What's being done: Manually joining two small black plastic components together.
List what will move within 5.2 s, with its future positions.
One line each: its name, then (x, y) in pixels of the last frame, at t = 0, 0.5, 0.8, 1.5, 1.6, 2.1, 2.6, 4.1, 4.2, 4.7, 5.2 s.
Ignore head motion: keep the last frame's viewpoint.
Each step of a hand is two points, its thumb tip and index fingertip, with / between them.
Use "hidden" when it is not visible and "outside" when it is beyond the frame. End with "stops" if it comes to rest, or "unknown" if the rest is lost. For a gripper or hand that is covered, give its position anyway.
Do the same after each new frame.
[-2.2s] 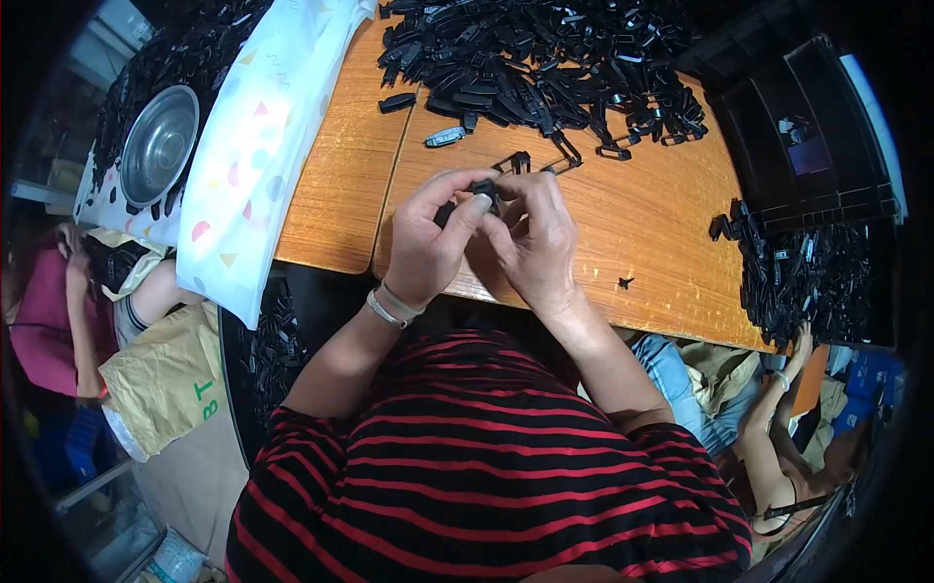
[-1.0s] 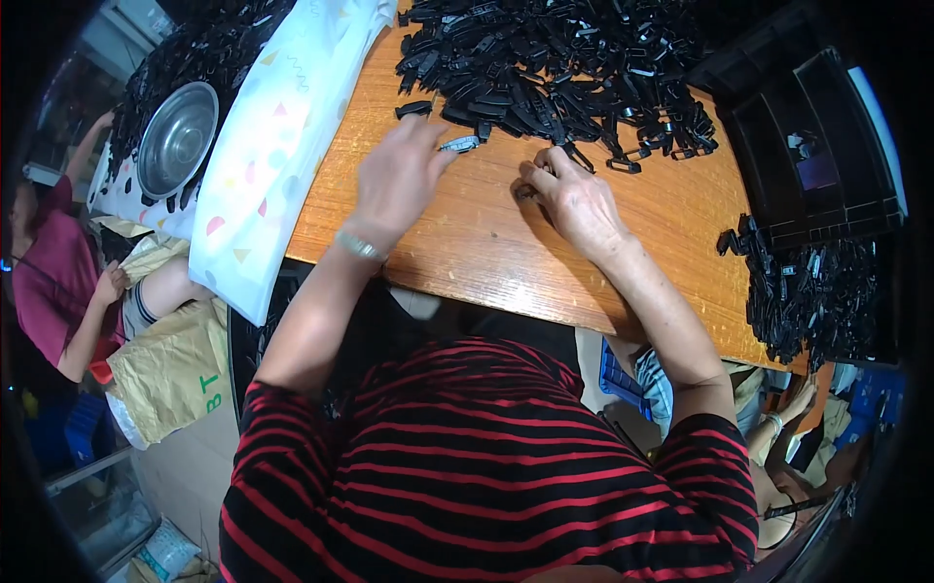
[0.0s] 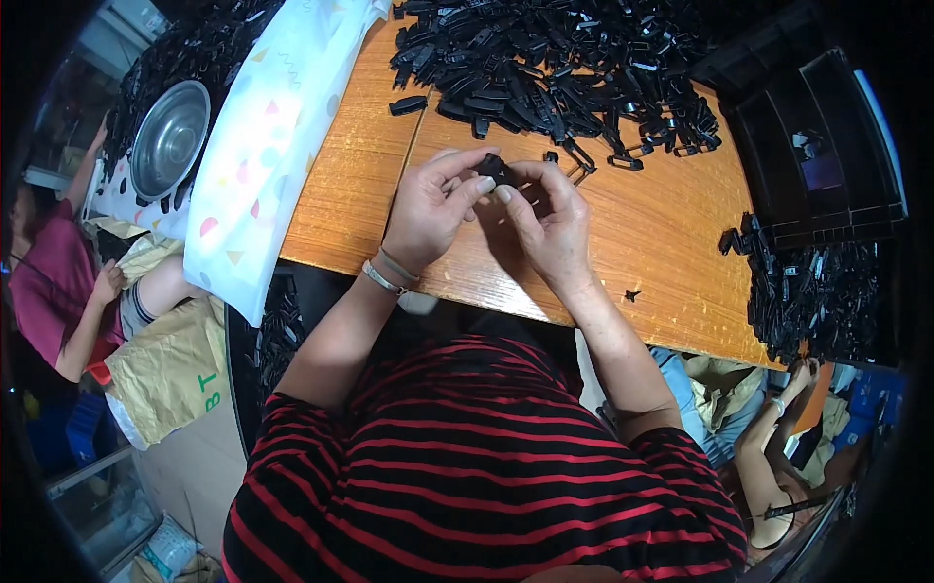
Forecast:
glossy black plastic buckle body: (486, 168) (488, 208) (476, 223) hidden hidden hidden hidden hidden hidden hidden hidden
black plastic buckle body: (409, 105) (409, 105) (409, 105) (413, 125) (419, 143) (465, 165) (459, 170) hidden hidden hidden hidden
black rectangular plastic loop: (550, 159) (550, 159) (550, 159) (542, 159) (508, 183) (481, 167) (487, 170) hidden hidden hidden hidden
black rectangular plastic loop: (575, 176) (575, 176) (575, 176) (575, 176) (575, 176) (575, 176) (575, 176) (596, 172) (595, 170) (579, 198) (525, 155)
black rectangular plastic loop: (579, 156) (579, 156) (579, 156) (579, 156) (579, 156) (579, 156) (579, 156) (579, 156) (579, 156) (556, 185) hidden
left hand: (486, 183)/(493, 152) (482, 185)/(498, 198) (473, 187)/(482, 212) (412, 124)/(417, 114) (416, 139)/(424, 125) (462, 168)/(463, 137) (456, 180)/(459, 158) (316, 278)/(311, 272) (365, 229)/(363, 216) (488, 120)/(482, 107) (479, 151)/(471, 115)
right hand: (503, 189)/(511, 170) (472, 217)/(493, 178) (464, 233)/(480, 201) (536, 167)/(541, 153) (523, 183)/(533, 176) (477, 184)/(484, 162) (487, 189)/(493, 163) (569, 183)/(588, 173) (579, 177)/(601, 167) (575, 201)/(583, 187) (518, 169)/(524, 151)

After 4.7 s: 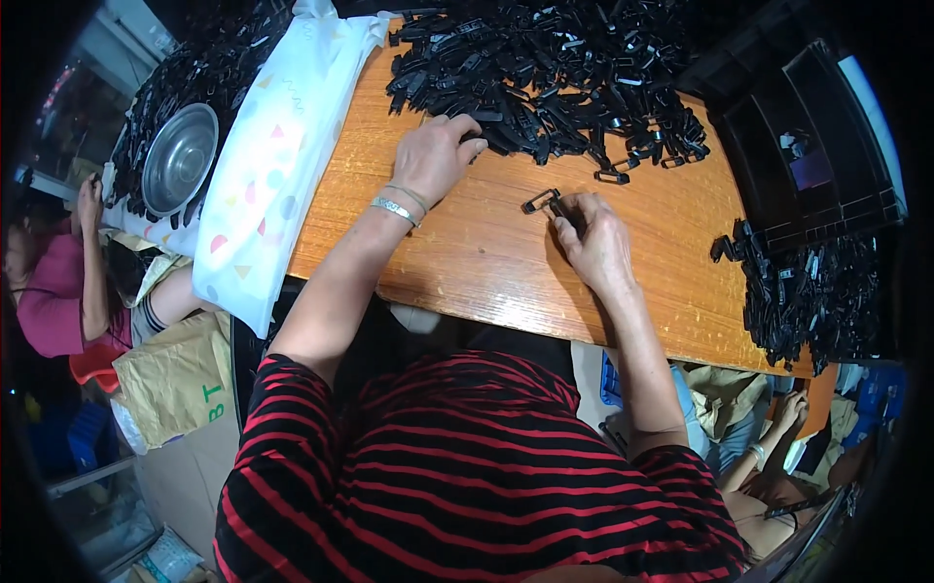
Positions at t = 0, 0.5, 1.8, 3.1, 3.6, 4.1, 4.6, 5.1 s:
black plastic buckle body: (470, 137) (463, 160) (471, 224) hidden hidden hidden hidden hidden
black rectangular plastic loop: (563, 213) (505, 173) hidden hidden hidden hidden hidden hidden
black plastic buckle body: hidden (475, 154) (475, 154) (485, 168) (486, 183) (481, 186) (456, 236) hidden
black rectangular plastic loop: (541, 201) hidden (541, 200) (536, 212) (525, 191) (494, 194) hidden hidden
black rectangular plastic loop: (611, 176) (611, 176) (611, 176) (611, 176) (611, 176) (611, 176) (611, 176) (594, 187)
left hand: (478, 142)/(473, 130) (468, 172)/(461, 138) (464, 193)/(481, 217) (487, 170)/(488, 161) (481, 185)/(486, 171) (477, 196)/(482, 177) (448, 208)/(463, 228) (304, 311)/(293, 308)
right hand: (564, 217)/(571, 203) (505, 188)/(511, 171) (446, 239)/(470, 194) (546, 218)/(549, 208) (528, 206)/(537, 189) (495, 208)/(503, 189) (437, 253)/(455, 210) (575, 193)/(581, 183)

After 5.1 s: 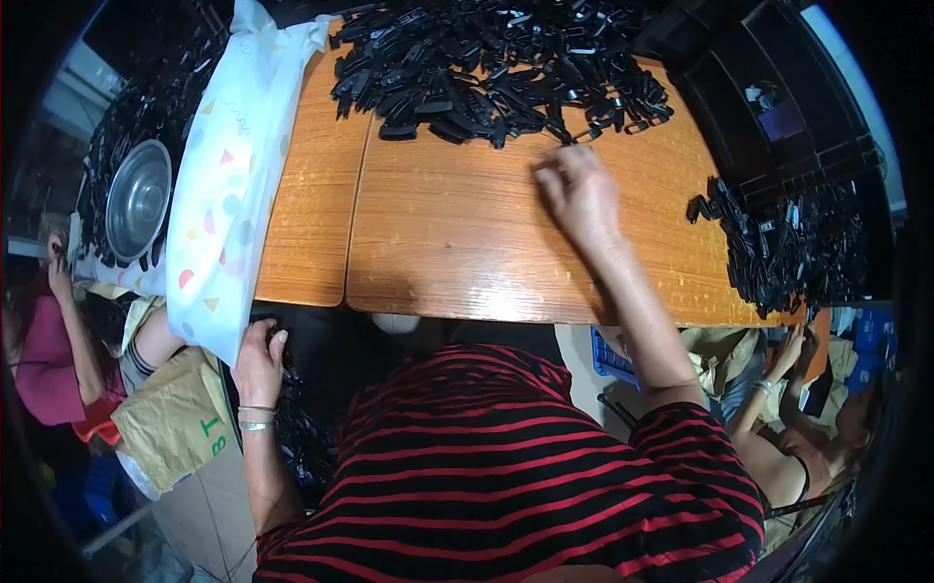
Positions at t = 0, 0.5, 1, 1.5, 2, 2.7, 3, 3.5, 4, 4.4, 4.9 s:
black plastic buckle body: (450, 133) (450, 133) (457, 136) (466, 172) (446, 197) hidden hidden hidden hidden hidden hidden
black rectangular plastic loop: (556, 167) (541, 179) (516, 199) (478, 178) (455, 205) hidden hidden hidden hidden hidden hidden
black plastic buckle body: hidden hidden hidden hidden hidden hidden hidden (465, 175) (471, 163) (471, 163) (458, 205)
black rectangular plastic loop: hidden hidden hidden hidden hidden hidden hidden (530, 172) (507, 162) (487, 169) hidden
left hand: (285, 329)/(275, 327) (429, 168)/(434, 158) (449, 141)/(452, 133) (455, 182)/(462, 162) (450, 198)/(460, 192) (491, 137)/(486, 130) (472, 160)/(465, 153) (460, 182)/(449, 169) (469, 171)/(472, 159) (468, 174)/(471, 158) (454, 187)/(470, 195)
right hand: (540, 173)/(546, 161) (542, 189)/(557, 179) (516, 220)/(520, 198) (481, 190)/(483, 168) (452, 216)/(468, 185) (513, 127)/(526, 112) (517, 168)/(535, 162) (539, 180)/(544, 161) (510, 171)/(515, 152) (484, 182)/(489, 163) (442, 231)/(467, 182)

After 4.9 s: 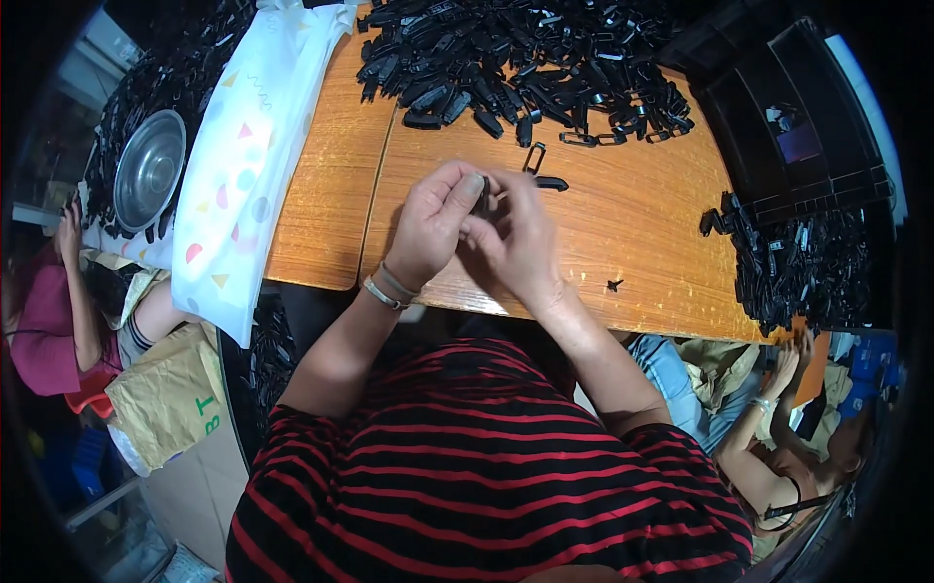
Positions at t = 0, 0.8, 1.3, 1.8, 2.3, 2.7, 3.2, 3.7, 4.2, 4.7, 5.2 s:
black plastic buckle body: (422, 121) (422, 121) (424, 119) (435, 136) (462, 150) (465, 153) (465, 160) (466, 208) hidden hidden hidden
black rectangular plastic loop: (550, 182) (536, 191) (516, 222) (518, 225) (506, 183) (488, 152) (480, 172) hidden hidden hidden hidden
black plastic buckle body: hidden hidden hidden hidden (416, 118) (416, 118) (416, 118) (416, 118) (422, 118) (424, 125) (451, 156)
black rectangular plastic loop: (534, 157) (534, 157) (534, 157) (534, 157) (534, 157) (534, 157) (534, 157) (534, 157) (528, 150) (538, 190) (474, 156)
left hand: (479, 178)/(493, 188) (312, 319)/(306, 312) (431, 114)/(421, 112) (438, 129)/(414, 122) (465, 147)/(461, 138) (464, 157)/(464, 139) (465, 176)/(467, 151) (462, 177)/(470, 197) (423, 104)/(414, 107) (426, 126)/(415, 122) (449, 166)/(453, 150)
right hand: (461, 222)/(490, 175) (553, 193)/(562, 186) (528, 228)/(527, 210) (523, 229)/(535, 212) (496, 192)/(517, 196) (491, 165)/(496, 139) (475, 182)/(483, 163) (445, 221)/(458, 193) (539, 168)/(522, 153) (542, 197)/(544, 179) (475, 172)/(478, 147)

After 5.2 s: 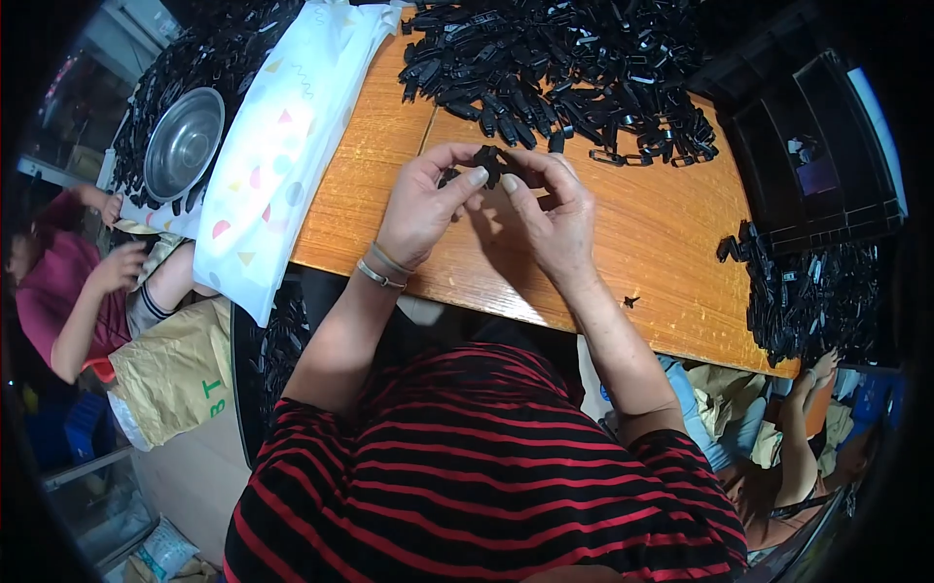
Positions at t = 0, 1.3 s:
left hand: (482, 172)/(486, 157) (470, 139)/(463, 138)
right hand: (506, 179)/(511, 156) (592, 171)/(598, 157)

